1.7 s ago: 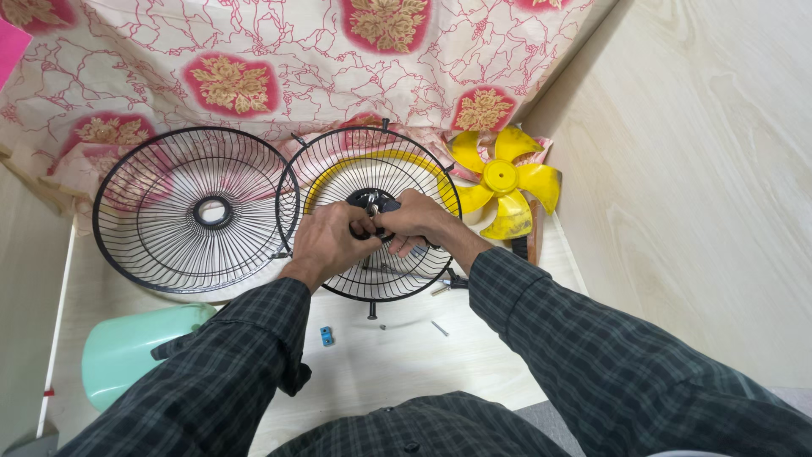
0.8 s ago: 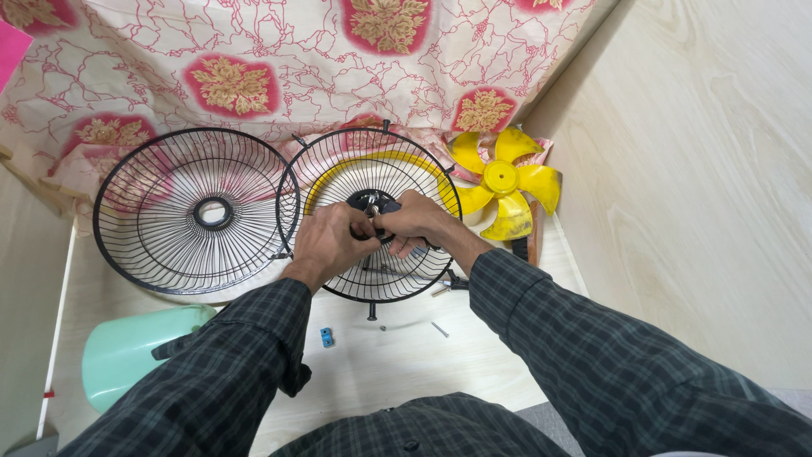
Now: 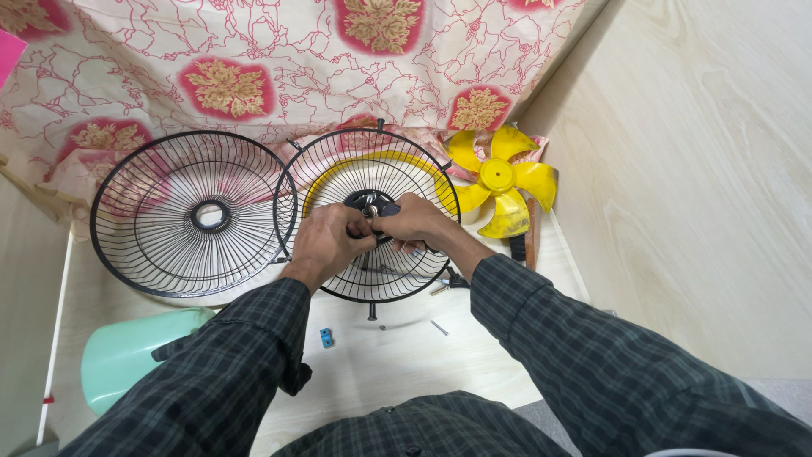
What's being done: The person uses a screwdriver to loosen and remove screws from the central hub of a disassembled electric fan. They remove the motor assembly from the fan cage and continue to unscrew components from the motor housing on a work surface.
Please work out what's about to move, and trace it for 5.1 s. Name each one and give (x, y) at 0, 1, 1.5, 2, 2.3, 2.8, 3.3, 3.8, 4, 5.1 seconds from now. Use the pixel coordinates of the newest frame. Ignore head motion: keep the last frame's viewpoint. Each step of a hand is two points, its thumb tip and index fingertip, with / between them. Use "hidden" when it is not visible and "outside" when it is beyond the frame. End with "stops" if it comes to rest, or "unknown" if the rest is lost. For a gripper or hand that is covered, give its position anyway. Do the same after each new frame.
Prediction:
black-handled screwdriver: (391, 211) (401, 187) (394, 190) (395, 192) (392, 193) (376, 185) (397, 188) (391, 191) stops
right hand: (374, 224)/(390, 235) (396, 155)/(404, 142) (386, 164)/(394, 151) (390, 163)/(397, 148) (385, 167)/(394, 154) (357, 195)/(383, 149) (394, 181)/(405, 141) (381, 190)/(391, 155) (378, 194)/(387, 153) (387, 196)/(397, 161)

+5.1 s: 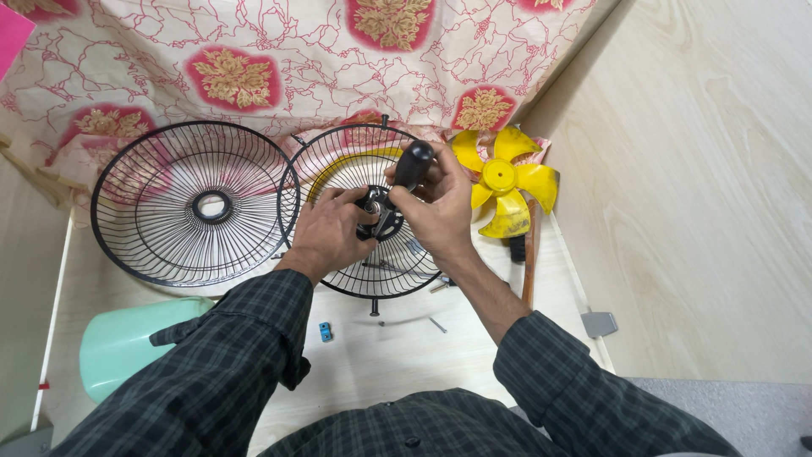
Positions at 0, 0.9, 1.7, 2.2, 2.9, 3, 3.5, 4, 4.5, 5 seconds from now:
black-handled screwdriver: (400, 187) (427, 188) (446, 238) (409, 221) (391, 198) stops
right hand: (395, 190)/(407, 156) (425, 165)/(434, 148) (399, 215)/(402, 215) (376, 214)/(380, 207) stops

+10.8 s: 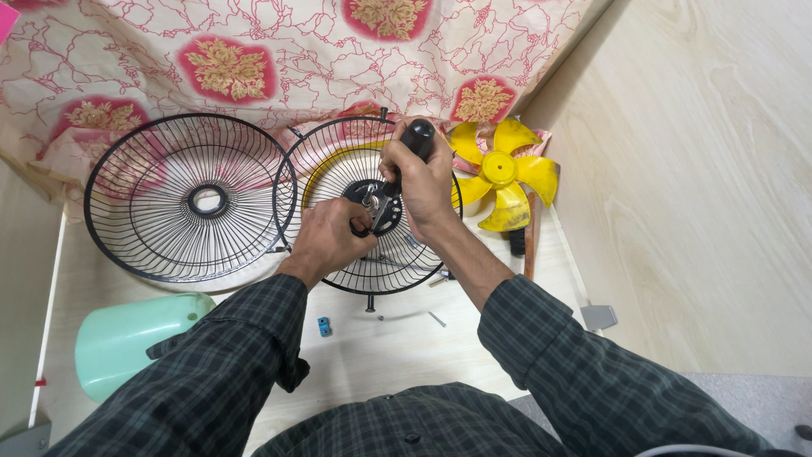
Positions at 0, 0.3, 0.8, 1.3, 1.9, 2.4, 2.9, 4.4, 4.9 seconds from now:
black-handled screwdriver: (397, 180) (393, 178) (385, 180) (398, 177) (438, 226) (403, 222) (383, 198) stops
right hand: (387, 148)/(397, 141) (367, 167)/(383, 150) (371, 188)/(388, 148) (382, 180)/(391, 138) (397, 186)/(406, 165) (373, 215)/(379, 204) stops

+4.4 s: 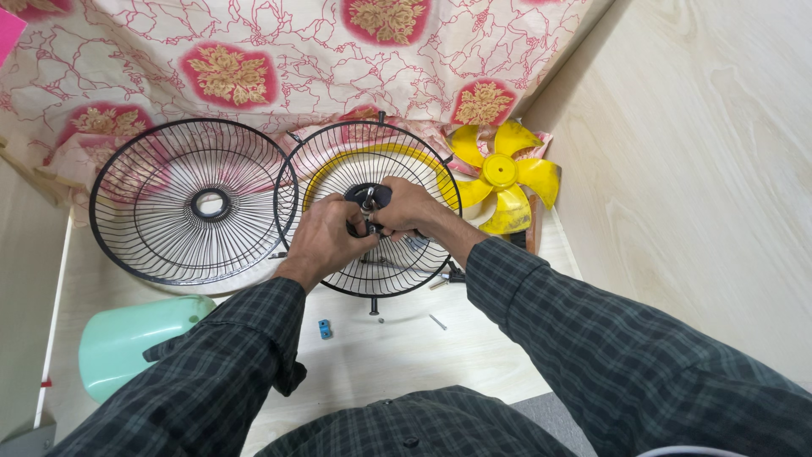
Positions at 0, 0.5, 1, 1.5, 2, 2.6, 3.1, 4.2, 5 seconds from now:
black-handled screwdriver: (381, 197) (381, 196) (383, 196) (382, 197) (381, 197) (382, 196) (382, 195) (418, 201) (396, 177)
right hand: (374, 217)/(377, 204) (373, 217)/(376, 202) (372, 219)/(376, 202) (373, 218)/(375, 202) (372, 220)/(377, 202) (373, 218)/(378, 203) (374, 218)/(376, 204) (401, 155)/(406, 153) (393, 134)/(399, 131)

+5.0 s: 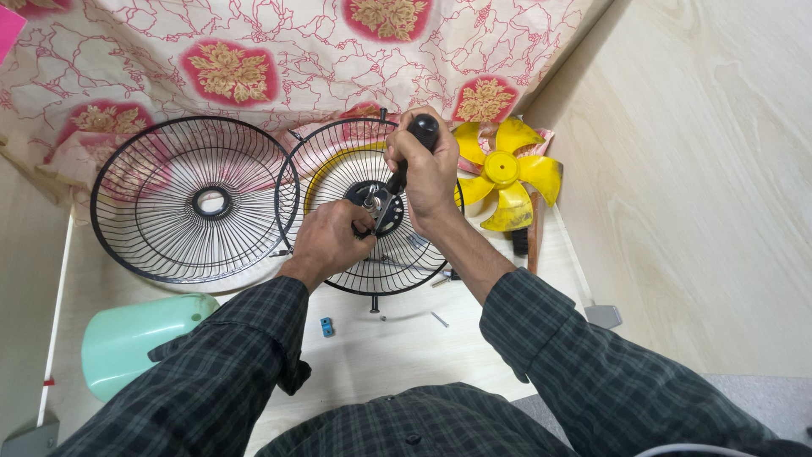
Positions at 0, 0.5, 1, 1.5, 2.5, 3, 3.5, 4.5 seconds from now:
black-handled screwdriver: (400, 176) (396, 172) (382, 186) (392, 181) (406, 170) (449, 231) (395, 206) (390, 205)
left hand: (369, 242)/(369, 231) (370, 241)/(370, 231) (374, 241)/(368, 235) (372, 240)/(366, 233) (371, 242)/(370, 230) (366, 240)/(370, 235) (371, 239)/(369, 236) (373, 208)/(367, 194)
right hand: (397, 133)/(403, 130) (366, 160)/(388, 141) (365, 196)/(376, 155) (373, 183)/(397, 140) (392, 164)/(421, 116) (402, 198)/(406, 185) (377, 220)/(377, 180) (373, 212)/(375, 181)

